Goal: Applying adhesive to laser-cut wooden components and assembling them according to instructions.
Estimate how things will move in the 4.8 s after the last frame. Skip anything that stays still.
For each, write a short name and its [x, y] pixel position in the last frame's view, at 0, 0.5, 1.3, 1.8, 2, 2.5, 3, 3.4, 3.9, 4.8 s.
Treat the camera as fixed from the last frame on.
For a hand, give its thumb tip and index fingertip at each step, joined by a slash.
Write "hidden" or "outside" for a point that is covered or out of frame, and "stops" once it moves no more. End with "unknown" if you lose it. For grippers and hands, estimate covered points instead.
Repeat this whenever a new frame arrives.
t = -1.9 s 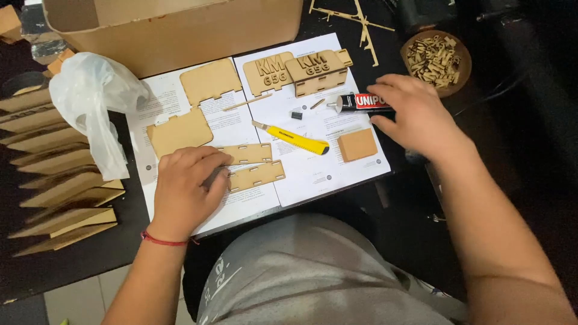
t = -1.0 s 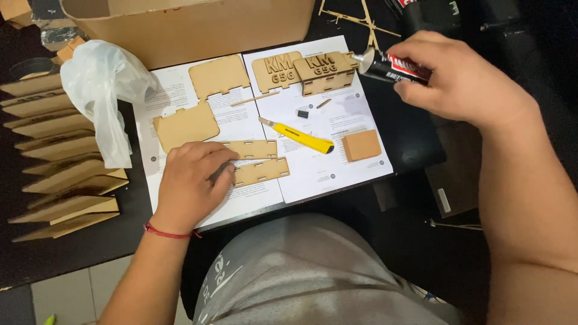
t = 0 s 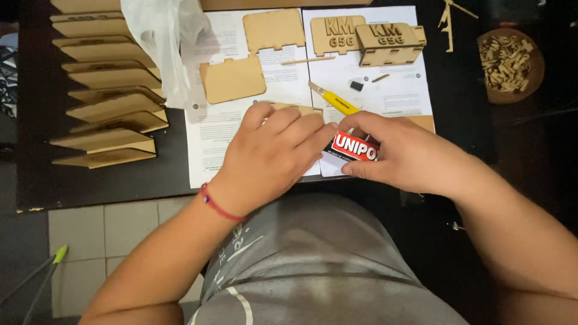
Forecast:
black Unipox glue tube: [361, 149] [377, 143] [344, 124] [326, 146] [325, 168] [375, 126] [455, 106] [378, 118] [342, 110] [352, 114]
left hand: [320, 131]/[332, 126] [324, 149]/[320, 128] [272, 154]/[273, 130] [269, 151]/[271, 131] [267, 154]/[270, 137] [271, 150]/[274, 143] [269, 145]/[276, 144] [274, 154]/[272, 134] stops
right hand: [348, 172]/[343, 137] [329, 151]/[329, 124] [301, 139]/[305, 123] [297, 151]/[293, 130] [296, 168]/[287, 147] [329, 133]/[333, 112] [432, 114]/[449, 81] [333, 132]/[337, 113] [300, 132]/[303, 118] [310, 132]/[315, 118]

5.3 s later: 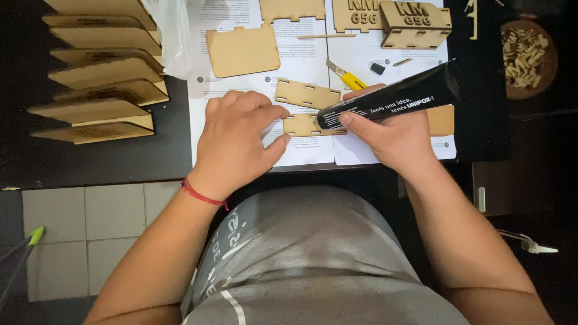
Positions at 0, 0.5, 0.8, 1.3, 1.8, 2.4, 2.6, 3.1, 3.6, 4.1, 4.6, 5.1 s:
black Unipox glue tube: [390, 100] [410, 102] [425, 105] [427, 105] [385, 98] [363, 92] [362, 89] [381, 85] [377, 96] [376, 121] [417, 99] [435, 94]
right hand: [343, 115]/[349, 102] [365, 113]/[371, 99] [377, 116]/[389, 94] [377, 117]/[387, 97] [338, 114]/[344, 101] [311, 115]/[318, 100] [313, 111]/[318, 100] [334, 106]/[343, 93] [332, 111]/[338, 96] [338, 143]/[330, 115] [399, 107]/[381, 87] [441, 99]/[406, 81]

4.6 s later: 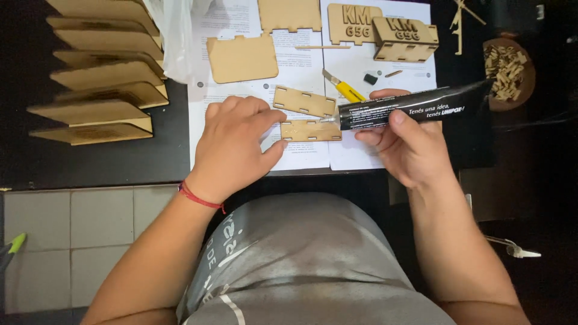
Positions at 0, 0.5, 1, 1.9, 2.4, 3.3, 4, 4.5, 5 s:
black Unipox glue tube: [408, 108] [425, 104] [432, 109] outside outside outside outside [469, 159] [440, 162]
left hand: [283, 142]/[282, 122] [283, 143]/[284, 119] [308, 153]/[316, 142] [324, 172]/[326, 172] [324, 171]/[322, 171] [427, 48]/[425, 68] outside [448, 141]/[434, 134] [426, 152]/[447, 119]
right hand: [392, 115]/[374, 97] [430, 109]/[398, 92] [460, 120]/[406, 116] outside outside outside [514, 128]/outside [448, 147]/[441, 154] [498, 186]/[400, 175]

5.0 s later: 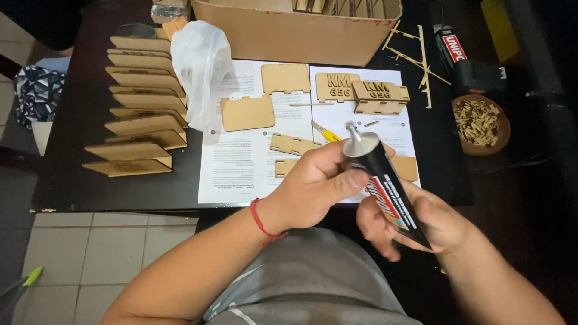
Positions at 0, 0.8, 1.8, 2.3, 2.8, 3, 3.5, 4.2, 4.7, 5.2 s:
black Unipox glue tube: [384, 188] [406, 109] hidden hidden hidden [465, 88] [412, 134] stops
slotted wooden strip: [286, 168] [286, 168] [286, 168] [286, 168] [286, 168] [286, 168] [286, 168] [286, 168] [302, 166] [303, 169]
left hand: [364, 177]/[385, 155] [338, 304]/[357, 298] [314, 274]/[329, 253] [281, 211]/[290, 203] [271, 157]/[274, 144] [269, 166]/[272, 155] [271, 173]/[274, 160] [267, 176]/[270, 154] [274, 179]/[274, 159] [277, 182]/[277, 164]
right hand: [425, 205]/[364, 202] [410, 138]/[412, 88] unknown

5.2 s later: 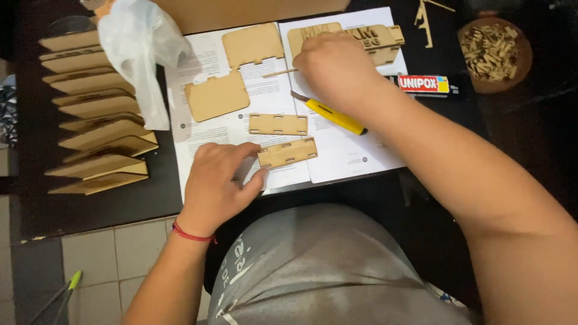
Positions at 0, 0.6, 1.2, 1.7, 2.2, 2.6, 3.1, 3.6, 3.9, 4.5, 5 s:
slotted wooden strip: [287, 153] [261, 149] [262, 172] [261, 162] [263, 171] [277, 175] [283, 174] [283, 174] [285, 178] [289, 160] [297, 143]
thin wooden stick: [282, 72] [319, 93] [303, 167] [287, 175] [282, 156] [287, 160] [292, 160] [292, 163] [290, 165] [305, 169] [313, 174]
left hand: [263, 172]/[259, 151] [241, 173]/[227, 148] [212, 161]/[229, 135] [229, 133]/[254, 118] [236, 135]/[267, 125] [251, 140]/[278, 122] [250, 146]/[281, 123] [248, 142]/[281, 120] [251, 145]/[283, 125] [243, 159]/[260, 117] [265, 178]/[252, 139]
right hand: [315, 71]/[315, 76] [330, 104]/[330, 110] [306, 176]/[302, 175] [292, 181]/[289, 180] [309, 155]/[301, 154] [316, 155]/[300, 155] [324, 154]/[308, 153] [325, 156]/[309, 156] [324, 157]/[309, 157] [338, 164]/[322, 160] [329, 183]/[323, 169]

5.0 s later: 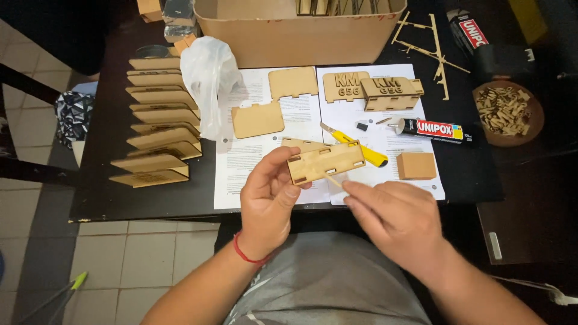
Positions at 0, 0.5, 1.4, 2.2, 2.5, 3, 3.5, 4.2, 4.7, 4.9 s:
slotted wooden strip: [326, 162] [319, 160] [306, 169] [292, 185] [288, 180] [292, 172] [293, 172] [304, 169] [299, 163] [298, 156]
thin wooden stick: [340, 184] [341, 171] [338, 167] [324, 189] [330, 192] [329, 181] [322, 188] [327, 178] [336, 170] [352, 163]
left hand: [296, 187]/[289, 154] [293, 192]/[279, 166] [275, 194]/[265, 168] [253, 163]/[274, 137] [246, 159]/[267, 133] [240, 165]/[255, 135] [245, 174]/[256, 144] [275, 204]/[260, 176] [267, 196]/[243, 169] [260, 185]/[237, 156]
right hand: [350, 199]/[346, 186] [353, 189]/[347, 180] [356, 180]/[345, 173] [351, 186]/[350, 184] [354, 196]/[353, 192] [350, 192]/[342, 190] [345, 198]/[337, 197] [343, 195]/[337, 188] [357, 183]/[347, 177] [360, 179]/[352, 175]

